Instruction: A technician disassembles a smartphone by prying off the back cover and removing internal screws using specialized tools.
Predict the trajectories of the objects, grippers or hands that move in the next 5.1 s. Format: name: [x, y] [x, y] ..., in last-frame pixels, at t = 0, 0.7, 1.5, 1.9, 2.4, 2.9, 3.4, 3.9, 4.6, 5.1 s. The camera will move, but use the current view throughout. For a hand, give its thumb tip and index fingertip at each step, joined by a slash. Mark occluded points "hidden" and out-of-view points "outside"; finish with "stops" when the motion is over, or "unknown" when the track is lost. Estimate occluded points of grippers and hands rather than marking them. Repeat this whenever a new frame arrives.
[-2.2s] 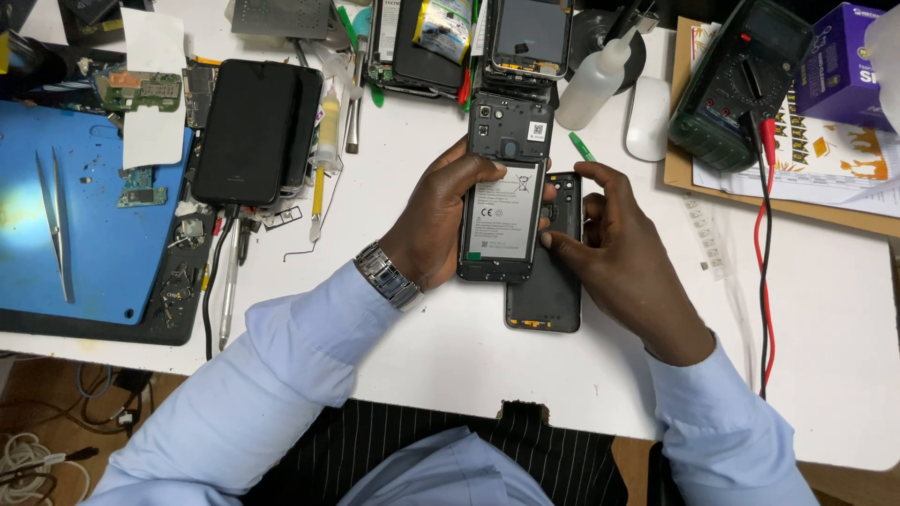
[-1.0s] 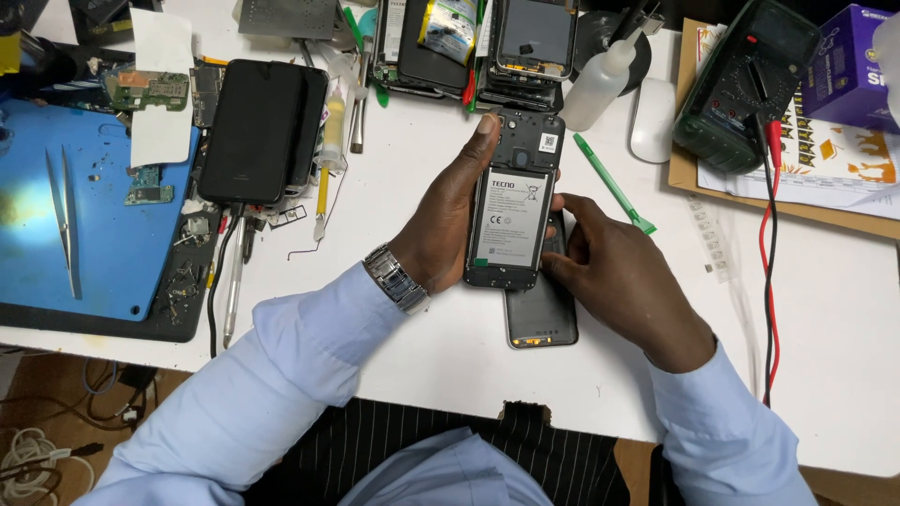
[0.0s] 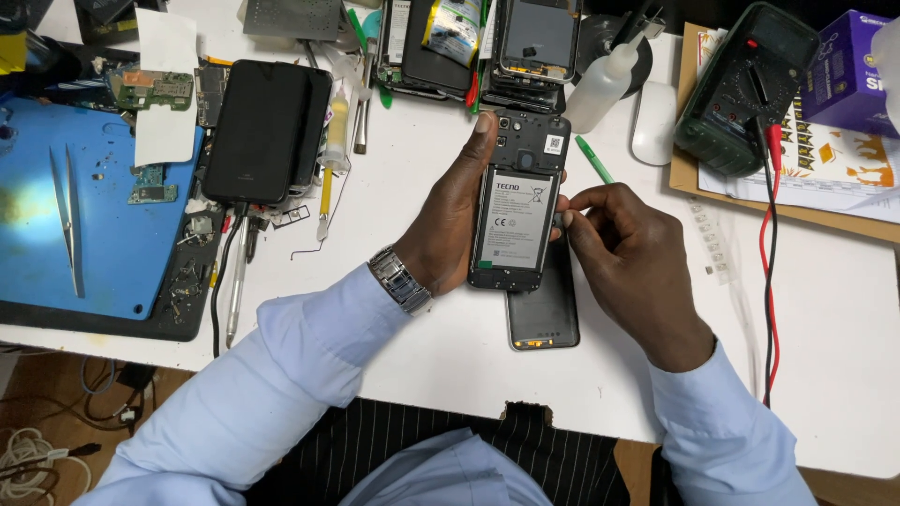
opened Tecno smartphone with exposed battery: [519, 201] [518, 203] [516, 204] [534, 227] [528, 220] [525, 224] [520, 232] [519, 252] [527, 259] [527, 259]
left hand: [482, 120]/[559, 153] [480, 116]/[559, 151] [525, 168]/[542, 158] [555, 210]/[566, 181] [543, 195]/[552, 182] [543, 217]/[523, 161] [526, 213]/[508, 150] [539, 240]/[496, 181] [360, 35]/outside [314, 6]/[316, 1]
right hand: [568, 216]/[571, 215] [568, 215]/[568, 212] [563, 213]/[569, 210] [597, 193]/[593, 208] [663, 182]/[640, 199] [470, 252]/[484, 248] [427, 257]/[459, 261] [558, 326]/[562, 326] [564, 326]/[566, 331] [562, 318]/[560, 319]

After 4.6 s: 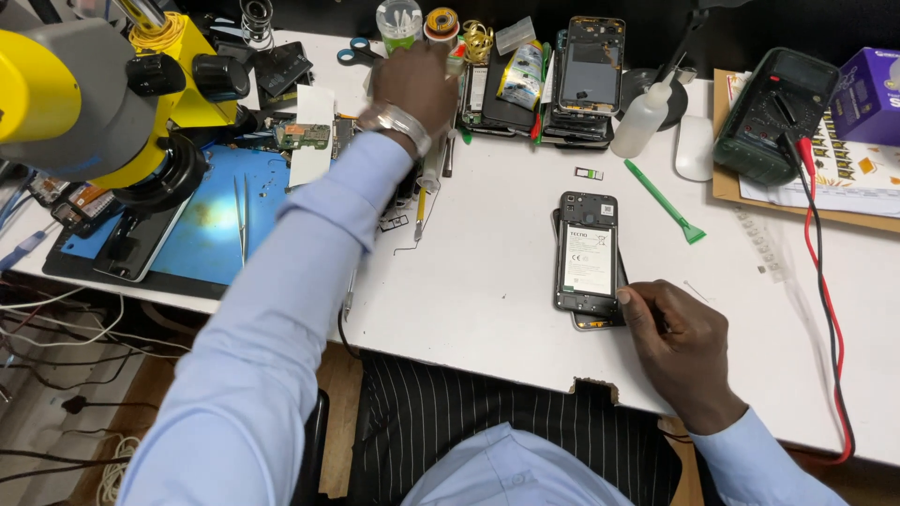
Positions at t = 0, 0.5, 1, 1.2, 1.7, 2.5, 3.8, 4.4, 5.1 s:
precision screwdriver with blue cap: hidden hidden hidden hidden hidden hidden hidden [659, 263] [632, 267]
left hand: [455, 91]/[450, 64] [419, 76]/[419, 73] [416, 64]/[419, 62] [413, 72]/[421, 70] [419, 71]/[431, 53] [449, 56]/[460, 56] [561, 83]/[564, 94] [656, 246]/[678, 219] [584, 321]/[619, 247]
right hand: [626, 295]/[628, 305] [625, 288]/[623, 294] [659, 268]/[643, 272] [660, 270]/[644, 270] [652, 273]/[645, 273] [641, 277]/[635, 278] [656, 267]/[669, 244] [647, 279]/[699, 239] [622, 274]/[648, 231]

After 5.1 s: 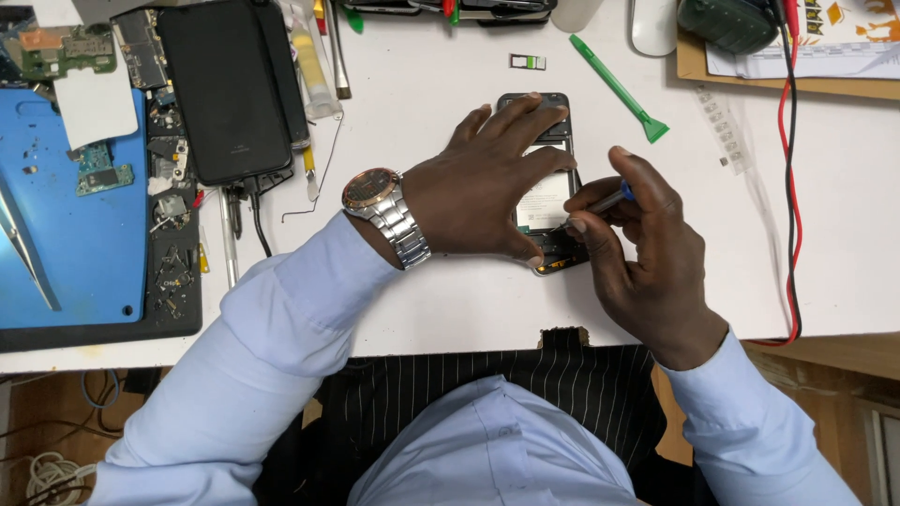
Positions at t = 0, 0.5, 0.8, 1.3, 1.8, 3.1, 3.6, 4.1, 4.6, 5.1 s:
precision screwdriver with blue cap: [598, 207] [596, 210] [587, 215] [592, 215] [595, 214] [679, 213] [639, 229] [618, 230] [614, 226] [603, 229]
left hand: [536, 266]/[569, 168] [534, 266]/[570, 168] [537, 270]/[569, 172] [534, 266]/[570, 173] [541, 269]/[575, 170] [590, 237]/[587, 230] [564, 269]/[570, 232] [537, 265]/[564, 230] [540, 264]/[564, 229] [542, 259]/[564, 231]
right hand: [583, 215]/[617, 157] [588, 221]/[601, 158] [567, 217]/[583, 205] [559, 221]/[592, 201] [589, 220]/[592, 180] [645, 221]/[717, 168] [617, 239]/[653, 188] [597, 241]/[637, 192] [589, 240]/[623, 189] [584, 235]/[604, 214]

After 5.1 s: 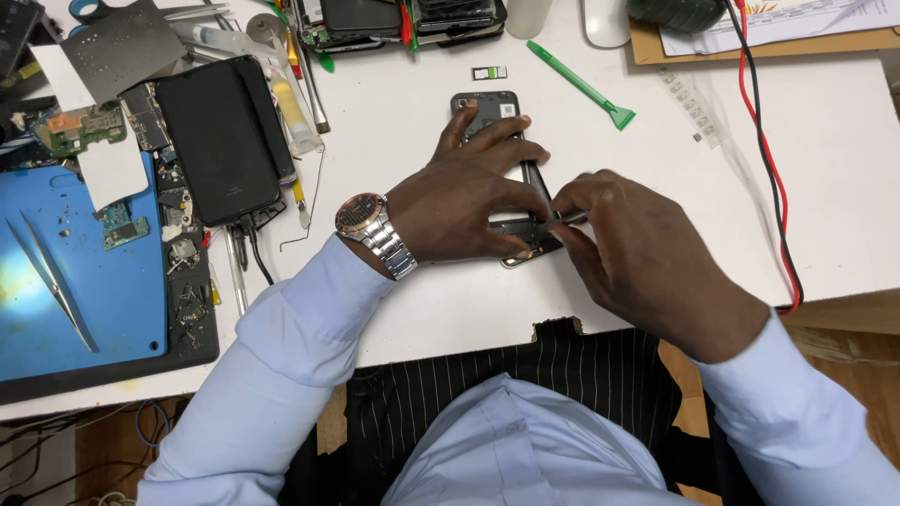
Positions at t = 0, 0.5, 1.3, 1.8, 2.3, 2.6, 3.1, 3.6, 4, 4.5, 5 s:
precision screwdriver with blue cap: [571, 218] [575, 217] [577, 214] [585, 205] [579, 198] [576, 194] [566, 195] [569, 194] [576, 198] [580, 197] [603, 190]
left hand: [525, 255]/[543, 225] [524, 254]/[540, 226] [543, 243]/[536, 222] [549, 230]/[542, 224] [528, 242]/[541, 211] [529, 240]/[539, 211] [527, 245]/[541, 211] [527, 244]/[537, 209] [522, 246]/[541, 209] [533, 224]/[543, 217] [545, 216]/[556, 214]
right hand: [556, 226]/[568, 204] [574, 208]/[590, 199] [565, 230]/[567, 177] [573, 221]/[585, 164] [565, 212]/[580, 157] [562, 208]/[574, 153] [556, 203]/[556, 184] [540, 198]/[562, 183] [545, 206]/[571, 180] [563, 215]/[566, 164] [583, 204]/[606, 148]

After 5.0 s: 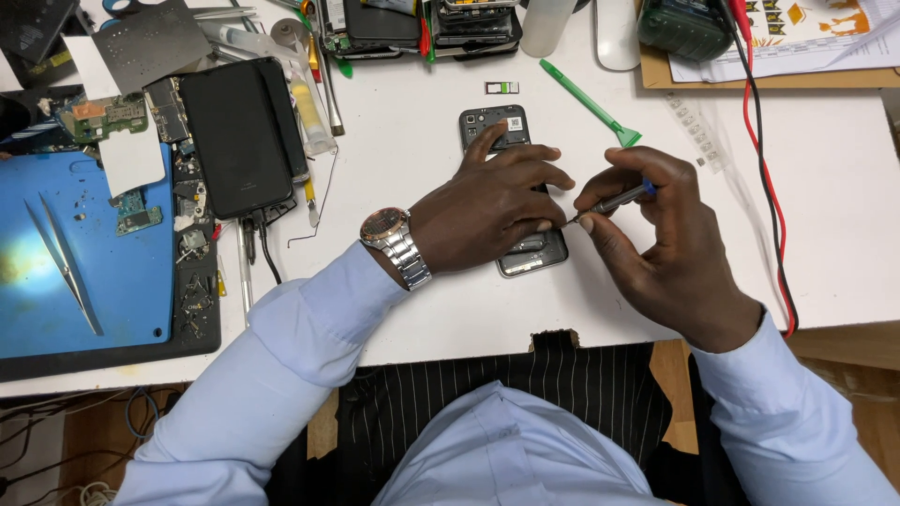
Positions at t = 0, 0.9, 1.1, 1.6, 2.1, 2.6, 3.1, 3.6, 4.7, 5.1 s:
precision screwdriver with blue cap: [609, 205] [562, 223] [557, 226] [564, 231] [559, 229] [572, 227] [585, 222] [593, 221] [547, 233] [552, 233]
left hand: [550, 227]/[561, 226] [514, 228]/[540, 214] [524, 231]/[548, 212] [522, 236]/[539, 217] [524, 234]/[545, 214] [528, 234]/[542, 213] [541, 249]/[548, 234] [553, 251]/[550, 241] [513, 258]/[561, 221] [518, 260]/[559, 222]
right hand: [589, 217]/[614, 165] [552, 232]/[553, 177] [530, 240]/[545, 200] [546, 242]/[570, 225] [531, 245]/[557, 205] [565, 240]/[566, 190] [570, 236]/[579, 182] [568, 235]/[590, 180] [529, 242]/[559, 217] [531, 255]/[563, 219]

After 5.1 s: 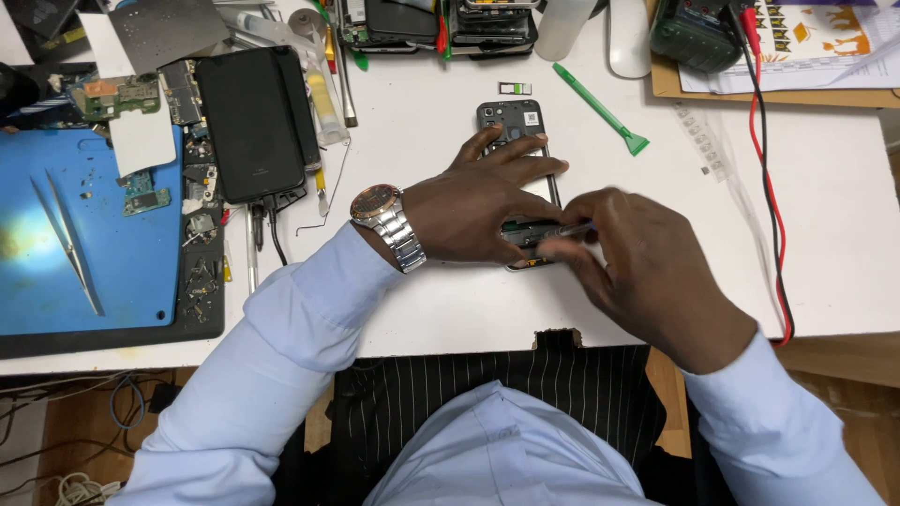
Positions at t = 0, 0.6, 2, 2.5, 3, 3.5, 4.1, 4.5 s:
precision screwdriver with blue cap: [565, 232] [566, 225] [558, 216] [557, 216] [549, 219] [550, 221] [559, 217] [570, 219]
left hand: [527, 258]/[569, 222] [521, 253]/[563, 224] [506, 251]/[557, 213] [509, 249]/[556, 216] [506, 251]/[554, 213] [507, 250]/[556, 208] [511, 249]/[527, 232] [524, 250]/[526, 241]
right hand: [544, 253]/[576, 218] [562, 232]/[569, 209] [548, 221]/[557, 190] [534, 218]/[561, 198] [550, 225]/[536, 202] [550, 228]/[544, 204] [555, 222]/[554, 198] [569, 224]/[568, 197]

